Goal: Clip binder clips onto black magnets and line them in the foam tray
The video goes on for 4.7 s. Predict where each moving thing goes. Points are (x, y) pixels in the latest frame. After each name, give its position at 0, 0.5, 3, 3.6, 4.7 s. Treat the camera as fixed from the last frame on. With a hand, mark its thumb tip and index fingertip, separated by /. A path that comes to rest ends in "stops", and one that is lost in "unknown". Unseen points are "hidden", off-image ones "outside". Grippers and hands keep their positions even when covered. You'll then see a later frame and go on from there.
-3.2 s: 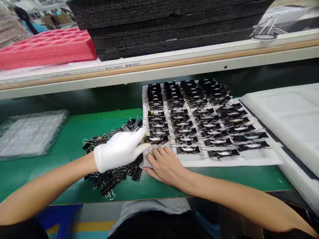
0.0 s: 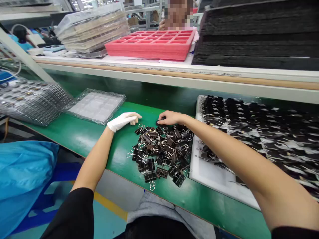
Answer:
round black magnet with metal rim: hidden hidden (92, 129) (120, 116) (155, 91)
left hand: (136, 118)/(139, 119) (151, 107)/(153, 109) (97, 126)/(91, 128) (128, 111)/(126, 114) (159, 91)/(162, 90)
right hand: (157, 123)/(159, 124) (173, 114)/(170, 114) unknown

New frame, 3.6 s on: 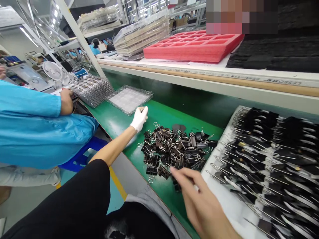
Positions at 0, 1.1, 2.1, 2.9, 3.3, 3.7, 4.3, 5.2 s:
round black magnet with metal rim: (143, 110) (176, 92) (181, 99) (194, 116) (194, 116) (195, 119) (195, 120) (234, 120)
black binder clip with yellow padding: hidden hidden (187, 107) (205, 124) (205, 124) (205, 125) (205, 125) (240, 128)
left hand: (150, 107)/(148, 109) (178, 92)/(183, 92) (181, 97)/(178, 102) (195, 115)/(191, 119) (198, 117)/(190, 121) (197, 120)/(188, 124) (199, 123)/(193, 128) (176, 116)/(168, 118)
right hand: (189, 185)/(174, 170) (196, 123)/(191, 119) (191, 110)/(193, 109) (208, 130)/(217, 124) (207, 130)/(216, 126) (207, 130)/(215, 127) (206, 130)/(213, 125) (233, 124)/(233, 125)

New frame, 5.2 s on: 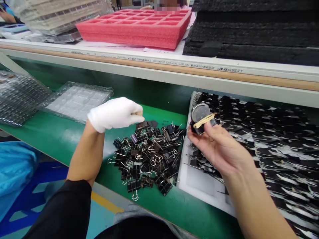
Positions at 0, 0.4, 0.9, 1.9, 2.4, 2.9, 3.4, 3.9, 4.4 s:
round black magnet with metal rim: (201, 114) (194, 125) (195, 125) (193, 123) (150, 114) (146, 117) (144, 118) (140, 118) (140, 118)
black binder clip with yellow padding: (207, 122) (199, 135) (200, 136) (201, 132) (156, 114) (153, 115) (150, 116) (147, 116) (146, 116)
black binder clip: hidden (181, 121) (181, 120) (148, 103) (134, 120) stops
left hand: (145, 119)/(136, 122) (178, 109)/(166, 125) (180, 129)/(153, 129) (146, 103)/(133, 116) (128, 99)/(126, 110) (137, 100)/(134, 103) (133, 102)/(131, 104) (132, 103)/(131, 104) (130, 99)/(132, 105)
right hand: (202, 120)/(199, 118) (193, 136)/(190, 131) (192, 140)/(189, 131) (196, 130)/(190, 125) (149, 114)/(150, 112) (148, 122)/(148, 116) (146, 123)/(144, 118) (143, 123)/(140, 116) (142, 123)/(139, 115)

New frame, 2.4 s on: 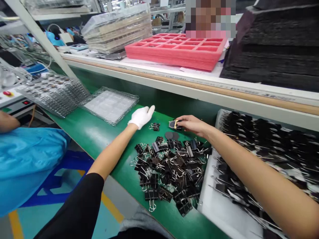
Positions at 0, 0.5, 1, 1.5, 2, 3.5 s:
round black magnet with metal rim: (173, 124) (168, 126) (165, 127) (162, 126) (162, 126) (235, 212)
black binder clip with yellow padding: (179, 125) (175, 125) (172, 126) (169, 125) (168, 125) (253, 222)
black binder clip: (156, 127) (156, 127) (156, 127) (157, 127) (156, 126) (214, 199)
left hand: (155, 107)/(149, 117) (162, 109)/(157, 111) (157, 110)/(154, 112) (156, 111)/(154, 111) (155, 107)/(155, 112) (153, 103)/(159, 113)
right hand: (173, 124)/(173, 122) (169, 132)/(169, 125) (167, 132)/(166, 127) (164, 132)/(161, 124) (164, 132)/(161, 124) (254, 224)/(251, 215)

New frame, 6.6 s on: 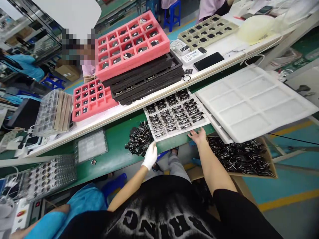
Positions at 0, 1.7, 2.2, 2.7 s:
white foam tray filled with clipped magnets: (175, 114) (173, 115) (172, 119) (169, 122)
right hand: (201, 127)/(199, 128) (198, 125)/(188, 126) (208, 135)/(197, 134) (200, 107)/(194, 114)

